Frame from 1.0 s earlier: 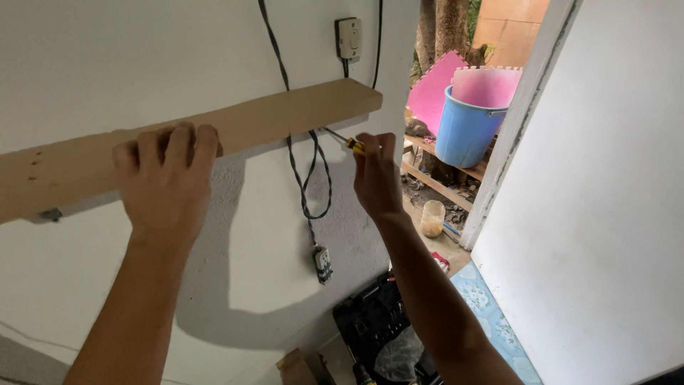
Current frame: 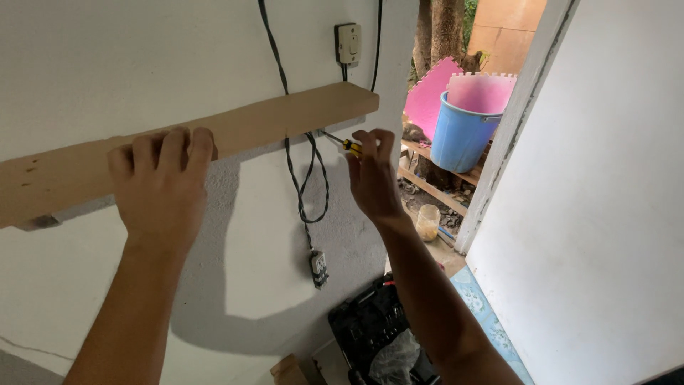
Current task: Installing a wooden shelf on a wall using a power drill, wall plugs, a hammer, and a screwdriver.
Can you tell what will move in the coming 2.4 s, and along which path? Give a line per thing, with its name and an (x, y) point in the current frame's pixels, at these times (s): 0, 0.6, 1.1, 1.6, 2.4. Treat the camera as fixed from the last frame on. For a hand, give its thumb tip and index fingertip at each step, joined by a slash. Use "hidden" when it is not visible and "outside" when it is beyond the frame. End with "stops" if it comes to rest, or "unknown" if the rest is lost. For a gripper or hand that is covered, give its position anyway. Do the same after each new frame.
left hand: (189, 152)/(193, 141) (190, 140)/(192, 134) (221, 137)/(225, 102) (238, 146)/(247, 126) (233, 153)/(245, 124)

